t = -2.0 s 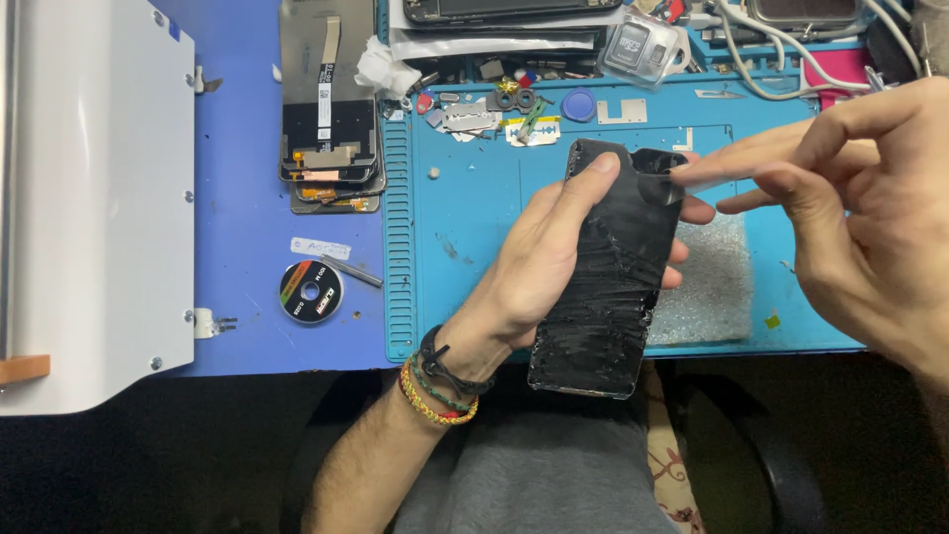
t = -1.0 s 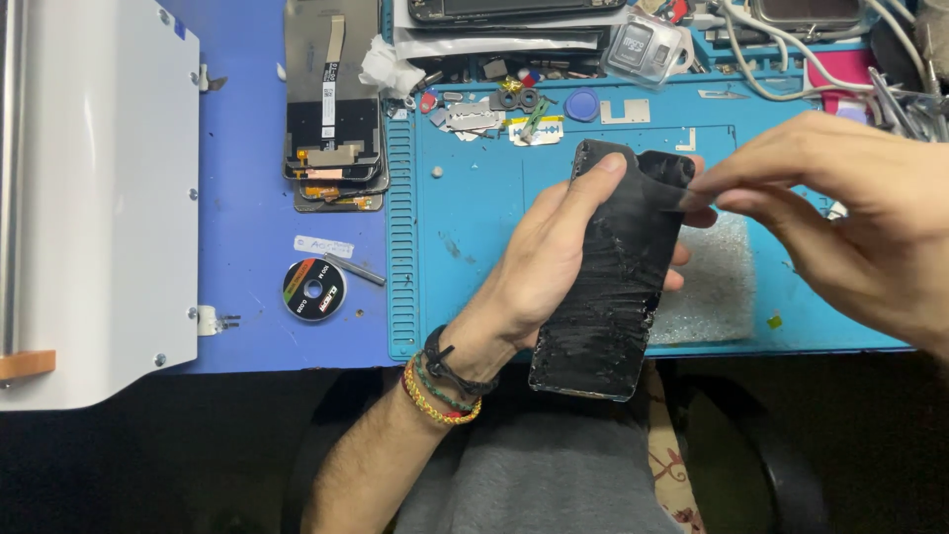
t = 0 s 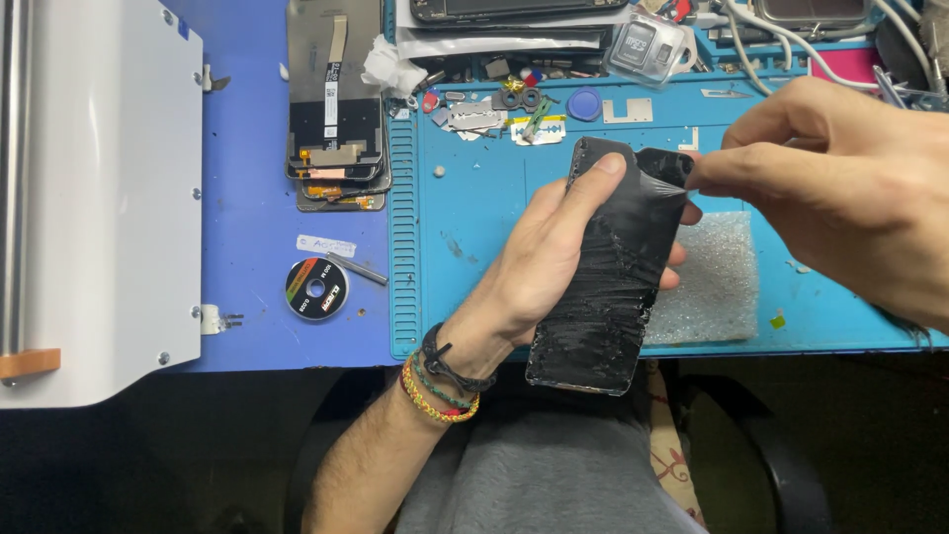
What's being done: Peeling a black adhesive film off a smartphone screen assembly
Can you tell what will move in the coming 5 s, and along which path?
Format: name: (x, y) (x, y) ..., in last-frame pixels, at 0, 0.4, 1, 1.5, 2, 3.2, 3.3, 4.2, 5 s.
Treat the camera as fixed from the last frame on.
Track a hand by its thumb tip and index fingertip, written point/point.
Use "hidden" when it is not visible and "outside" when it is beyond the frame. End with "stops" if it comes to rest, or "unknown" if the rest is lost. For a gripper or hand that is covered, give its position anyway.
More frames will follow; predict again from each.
smartphone screen assembly with black adhesive film: (608, 268) (611, 266) (612, 266) (610, 261) (609, 262) (621, 263) (621, 263) (624, 259) (612, 255)
left hand: (617, 158)/(690, 205) (620, 157)/(692, 204) (624, 160)/(654, 219) (616, 149)/(677, 210) (609, 150)/(684, 167) (620, 154)/(681, 192) (616, 155)/(680, 188) (629, 141)/(690, 146) (582, 128)/(676, 123)
right hand: (737, 151)/(689, 167) (728, 146)/(708, 160) (665, 254)/(688, 203) (659, 181)/(690, 196) (693, 159)/(737, 176) (642, 179)/(648, 172) (643, 177)/(646, 175) (632, 177)/(644, 177) (682, 143)/(705, 139)

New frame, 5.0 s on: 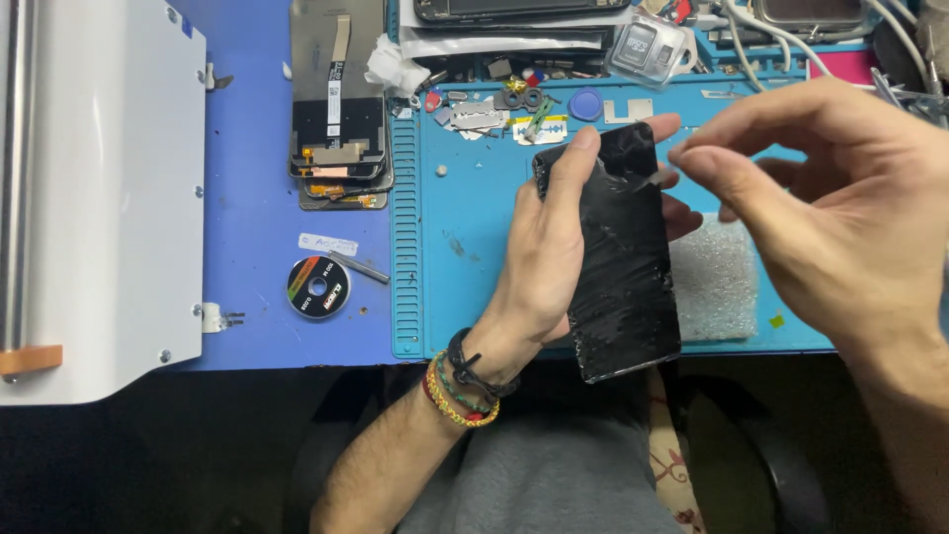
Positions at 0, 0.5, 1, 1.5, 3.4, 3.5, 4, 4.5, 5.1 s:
smartphone screen assembly with black adhesive film: (614, 254) (623, 259) (622, 272) (619, 278) (622, 275) (628, 278) (647, 285) (653, 281) (644, 281)
left hand: (585, 128)/(676, 123) (619, 141)/(695, 135) (613, 139)/(662, 165) (614, 139)/(699, 148) (614, 135)/(708, 142) (622, 140)/(712, 147) (647, 158)/(724, 165) (666, 157)/(737, 170) (665, 161)/(733, 173)
right hand: (683, 144)/(705, 139) (646, 228)/(669, 166) (693, 176)/(693, 177) (696, 184)/(702, 182) (850, 225)/(849, 208) (874, 247)/(868, 221) (864, 276)/(836, 251) (803, 277)/(794, 259) (815, 267)/(814, 239)

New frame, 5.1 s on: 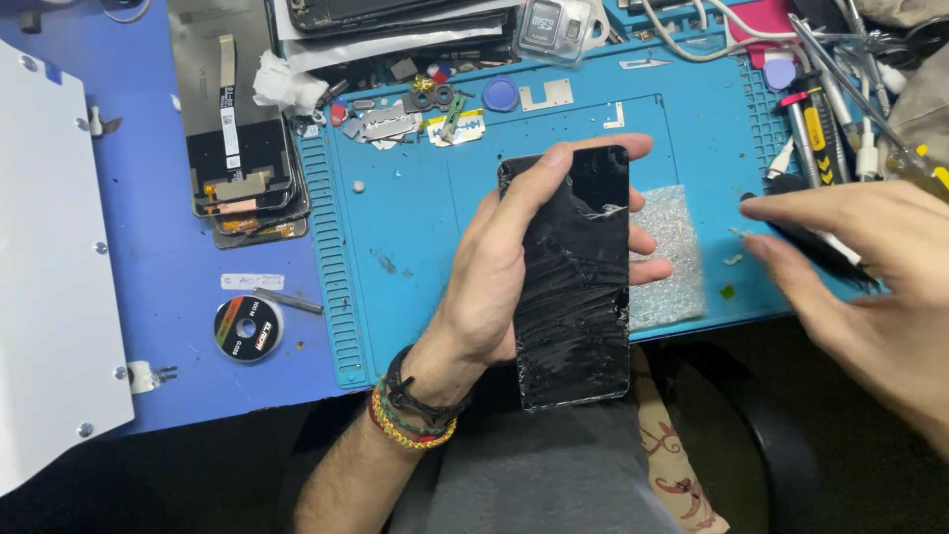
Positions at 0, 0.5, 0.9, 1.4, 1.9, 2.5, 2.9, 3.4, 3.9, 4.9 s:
smartphone screen assembly with black adhesive film: (569, 277) (564, 296) (569, 287) (632, 135) (492, 133) (411, 102) (406, 125) (379, 129) (380, 139) (362, 208)
left hand: (565, 149)/(646, 149) (580, 169)/(632, 156) (571, 167)/(643, 164) (304, 246)/(481, 104) (392, 153)/(612, 130) (375, 180)/(514, 91) (411, 223)/(553, 142) (413, 214)/(505, 120) (385, 273)/(372, 138) (572, 237)/(533, 290)
right hand: (753, 233)/(748, 203) (638, 188)/(621, 161) (651, 175)/(648, 166) (809, 189)/(773, 132) (548, 323)/(546, 275) (555, 216)/(545, 212) (544, 239)/(526, 218) (541, 224)/(546, 238) (547, 253)/(530, 241) (508, 275)/(571, 307)

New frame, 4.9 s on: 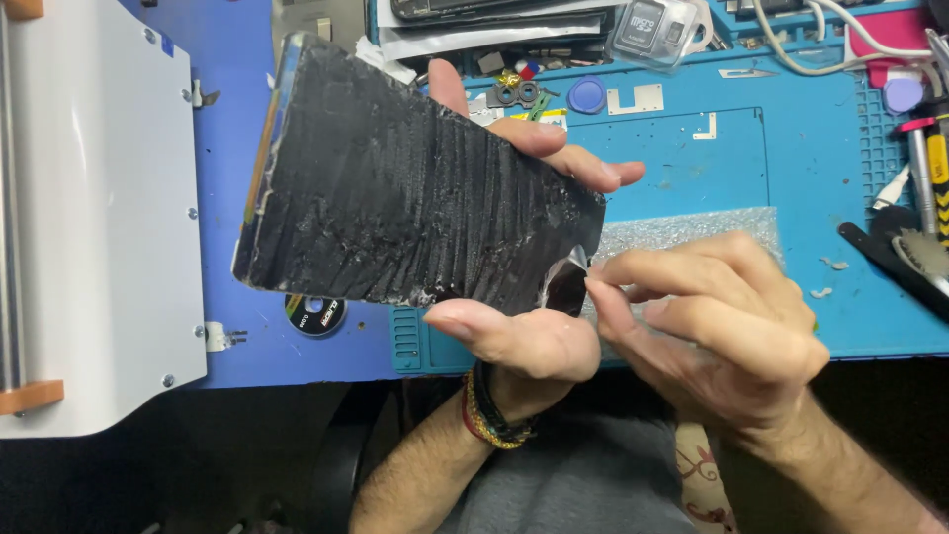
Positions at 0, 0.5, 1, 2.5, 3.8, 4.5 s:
smartphone screen assembly with black adhesive film: (437, 200) (466, 214) (438, 201) (453, 218) (472, 287) (456, 269)
left hand: (646, 251)/(604, 302) (531, 274)/(565, 293) (480, 289)/(511, 226) (589, 293)/(565, 345) (583, 355)/(560, 345) (536, 323)/(538, 217)
right hand: (590, 287)/(658, 329) (613, 273)/(612, 258) (592, 289)/(623, 222) (615, 257)/(633, 260) (598, 257)/(666, 254) (601, 261)/(642, 258)

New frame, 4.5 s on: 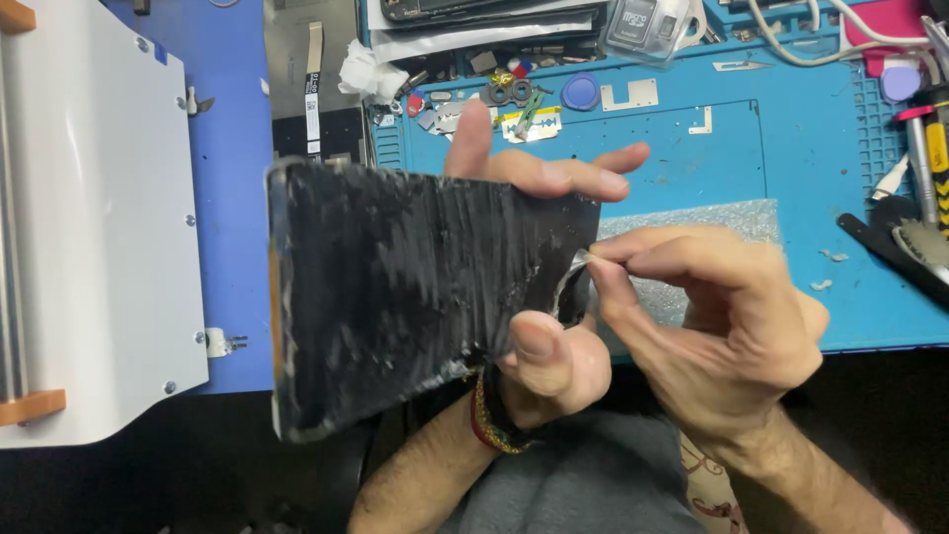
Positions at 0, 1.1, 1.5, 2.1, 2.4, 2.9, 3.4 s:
smartphone screen assembly with black adhesive film: (452, 274) (447, 364) (451, 384) (472, 189) (507, 181) (533, 162) (521, 144)
left hand: (534, 328)/(534, 218) (513, 460)/(479, 204) (454, 422)/(441, 172) (386, 206)/(498, 89) (422, 194)/(553, 85) (442, 167)/(605, 72) (430, 128)/(607, 35)
right hand: (597, 263)/(639, 260) (591, 283)/(624, 307) (606, 287)/(649, 297) (718, 276)/(741, 260) (803, 278)/(813, 282) (867, 263)/(864, 250) (859, 276)/(855, 262)

